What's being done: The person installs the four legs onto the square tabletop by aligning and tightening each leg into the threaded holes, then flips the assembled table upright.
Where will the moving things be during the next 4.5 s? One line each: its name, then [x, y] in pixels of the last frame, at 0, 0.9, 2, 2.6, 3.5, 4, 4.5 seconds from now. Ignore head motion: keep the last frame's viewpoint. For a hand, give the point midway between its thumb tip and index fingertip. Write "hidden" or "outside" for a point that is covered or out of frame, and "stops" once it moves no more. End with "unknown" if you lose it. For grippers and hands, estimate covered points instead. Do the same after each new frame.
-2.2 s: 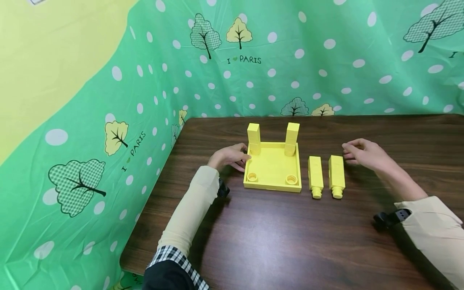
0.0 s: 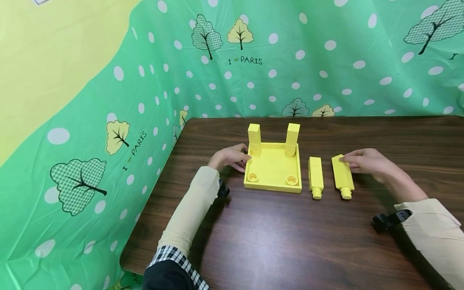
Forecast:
yellow table leg: [343, 176] [335, 163] [308, 155] [290, 154] [269, 157] [258, 160] [252, 161]
right hand: [351, 158] [346, 143] [319, 134] [301, 135] [279, 143] [267, 147] [261, 150]

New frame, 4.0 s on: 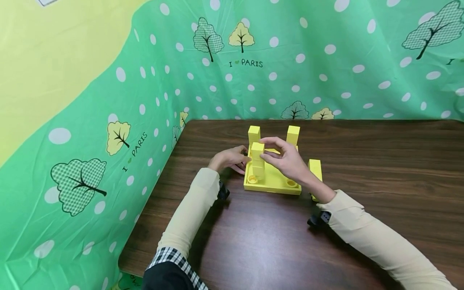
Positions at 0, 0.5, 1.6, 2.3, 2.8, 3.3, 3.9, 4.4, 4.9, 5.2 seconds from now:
yellow table leg: [258, 162] [252, 162] [250, 169] stops
right hand: [267, 148] [261, 152] [258, 160] [254, 156] [256, 158] [257, 161] [255, 158] stops

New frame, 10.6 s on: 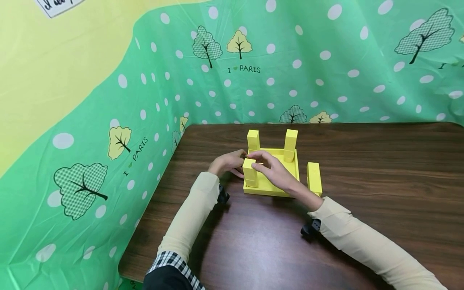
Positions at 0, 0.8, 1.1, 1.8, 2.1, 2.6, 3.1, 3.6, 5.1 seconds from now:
right hand: [256, 161] [254, 162] [255, 162] [260, 159] [272, 153] [287, 152] [301, 154] [314, 152] [332, 158]

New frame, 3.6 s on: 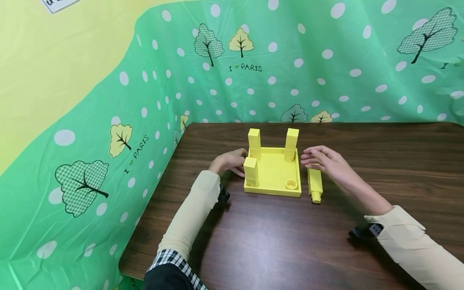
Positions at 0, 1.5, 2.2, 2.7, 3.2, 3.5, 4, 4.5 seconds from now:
yellow table leg: [315, 181] [315, 181] [316, 182] [317, 182] [320, 181] [321, 179] [320, 172] [317, 165]
right hand: [316, 152] [333, 158] [325, 164] [321, 168] [326, 166] [329, 161] [332, 154] [331, 149]

